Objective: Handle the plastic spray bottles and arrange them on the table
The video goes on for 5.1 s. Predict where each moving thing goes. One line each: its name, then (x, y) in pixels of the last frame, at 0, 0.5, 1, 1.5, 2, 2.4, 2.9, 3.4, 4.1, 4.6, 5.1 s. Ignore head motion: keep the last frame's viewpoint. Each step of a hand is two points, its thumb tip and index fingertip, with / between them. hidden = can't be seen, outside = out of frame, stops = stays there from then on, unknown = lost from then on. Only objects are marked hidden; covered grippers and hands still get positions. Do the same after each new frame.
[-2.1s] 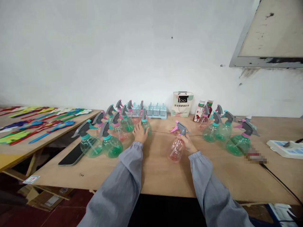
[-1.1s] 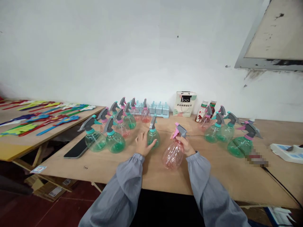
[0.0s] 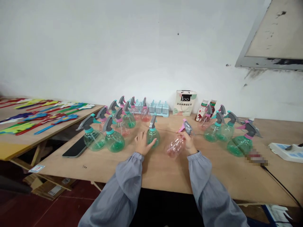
pink spray bottle: (177, 143) (219, 146) (228, 146) (229, 141) (224, 142) stops
green spray bottle: (153, 135) (153, 135) (153, 135) (153, 135) (154, 136) (166, 145) (172, 144) (172, 148) (176, 164) (173, 166) (172, 163)
pink spray bottle: (145, 112) (145, 112) (145, 112) (145, 112) (145, 112) (145, 112) (145, 109) (148, 117) (147, 135) stops
left hand: (154, 139)/(148, 129) (154, 138)/(148, 129) (154, 139)/(149, 129) (154, 139)/(149, 129) (157, 141)/(152, 130) (167, 154)/(165, 138) (149, 115)/(148, 110) (152, 122)/(151, 117) (152, 142)/(152, 132) stops
right hand: (179, 131)/(178, 132) (221, 130)/(225, 130) (224, 136)/(239, 134) (224, 138)/(232, 135) (219, 141)/(229, 138) (162, 138)/(172, 125) (171, 136)/(174, 127) (177, 133)/(174, 127) (176, 139)/(169, 137) (173, 142)/(165, 139) (174, 139)/(168, 138)

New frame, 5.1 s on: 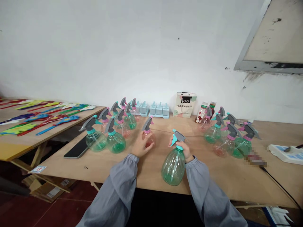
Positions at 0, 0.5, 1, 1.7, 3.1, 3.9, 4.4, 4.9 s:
green spray bottle: (174, 163) (173, 155) (188, 139) (191, 124) (192, 120) stops
pink spray bottle: (148, 136) (148, 136) (148, 136) (148, 136) (169, 142) (178, 150) (176, 151) (172, 152)
green spray bottle: (115, 140) (115, 140) (115, 140) (115, 140) (115, 140) (140, 138) (153, 136) (152, 136)
left hand: (153, 143)/(152, 133) (152, 143)/(152, 133) (152, 143)/(152, 133) (152, 143)/(152, 133) (164, 158)/(172, 150) (144, 135)/(136, 130) (156, 136)/(150, 127) (156, 137)/(150, 128)
right hand: (175, 140)/(169, 139) (178, 136)/(174, 133) (187, 129)/(190, 123) (185, 129)/(196, 127) (164, 134)/(165, 125) (177, 134)/(174, 133) (177, 136)/(174, 134) (174, 137)/(172, 134)

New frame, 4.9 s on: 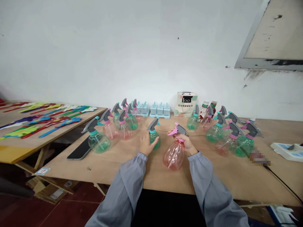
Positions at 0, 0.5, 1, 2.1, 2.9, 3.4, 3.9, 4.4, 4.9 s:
pink spray bottle: (175, 152) (172, 151) (171, 148) (201, 134) (199, 130) stops
green spray bottle: (154, 137) (154, 137) (154, 137) (154, 137) (159, 140) (171, 143) (179, 150) (175, 153) (172, 154)
pink spray bottle: (124, 128) (124, 128) (124, 128) (124, 128) (124, 128) (124, 128) (131, 129) (150, 135) (150, 135)
left hand: (157, 137)/(151, 128) (157, 137)/(150, 128) (157, 137)/(151, 129) (157, 137)/(150, 129) (158, 142)/(156, 132) (139, 131)/(130, 124) (138, 131)/(126, 125) (156, 142)/(149, 129) (155, 141)/(148, 129)
right hand: (176, 137)/(173, 134) (175, 136)/(172, 132) (175, 134)/(174, 132) (194, 134)/(206, 129) (184, 137)/(194, 129) (169, 131)/(173, 121) (177, 133)/(174, 131) (175, 136)/(171, 132) (172, 137)/(169, 134)

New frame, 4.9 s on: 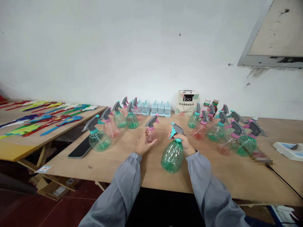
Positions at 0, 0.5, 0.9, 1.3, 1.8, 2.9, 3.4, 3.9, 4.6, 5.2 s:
green spray bottle: (173, 154) (172, 155) (173, 153) (180, 141) (214, 144) (212, 140) stops
pink spray bottle: (151, 134) (152, 134) (151, 134) (151, 134) (151, 134) (164, 140) (171, 143) (172, 147) (170, 148) (168, 149)
green spray bottle: (132, 119) (132, 119) (132, 119) (132, 119) (132, 119) (132, 119) (131, 117) (138, 125) (147, 136) (146, 136)
left hand: (156, 140)/(149, 128) (156, 140)/(149, 128) (156, 140)/(149, 128) (156, 140)/(148, 128) (156, 140)/(148, 128) (165, 147)/(162, 133) (137, 120)/(135, 114) (139, 122)/(138, 117) (151, 138)/(151, 131) (151, 138)/(151, 131)
right hand: (174, 137)/(171, 133) (173, 137)/(169, 132) (175, 136)/(171, 132) (187, 127)/(185, 126) (215, 130)/(216, 132) (167, 136)/(176, 124) (167, 133)/(173, 122) (173, 130)/(170, 126) unknown

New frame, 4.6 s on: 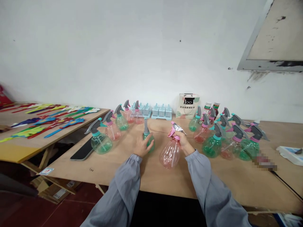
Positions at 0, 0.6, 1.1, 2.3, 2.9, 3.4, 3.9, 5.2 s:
pink spray bottle: (171, 151) (169, 152) (170, 151) (173, 144) (184, 135) (183, 124) (183, 120) (182, 118)
green spray bottle: (148, 139) (148, 138) (148, 138) (148, 139) (148, 139) (148, 138) (148, 139) (173, 144)
left hand: (152, 140)/(152, 133) (152, 140)/(152, 133) (152, 140)/(152, 133) (152, 140)/(152, 133) (152, 140)/(152, 133) (152, 140)/(152, 133) (153, 140)/(153, 134) (145, 114)/(144, 112)

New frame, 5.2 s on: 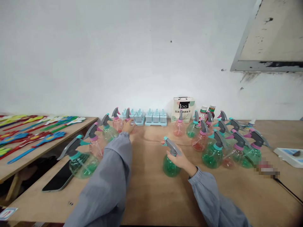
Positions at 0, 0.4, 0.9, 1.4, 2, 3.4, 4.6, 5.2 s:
green spray bottle: (171, 162) (173, 162) (169, 163) (172, 163) (169, 164) (182, 147) (181, 139) (181, 139)
pink spray bottle: (128, 122) (138, 147) (142, 155) (142, 156) (142, 156) (142, 157) (155, 165) hidden
left hand: (138, 123)/(137, 120) (143, 149)/(144, 142) (146, 158)/(148, 150) (146, 158)/(148, 149) (146, 158)/(148, 149) (146, 158)/(148, 149) (159, 170)/(164, 158) (89, 152)/(58, 163)
right hand: (167, 153)/(162, 142) (167, 145)/(162, 138) (168, 143)/(163, 143) (170, 144)/(166, 141) (167, 146)/(162, 142) (178, 138)/(184, 129) (160, 159)/(167, 141) unknown

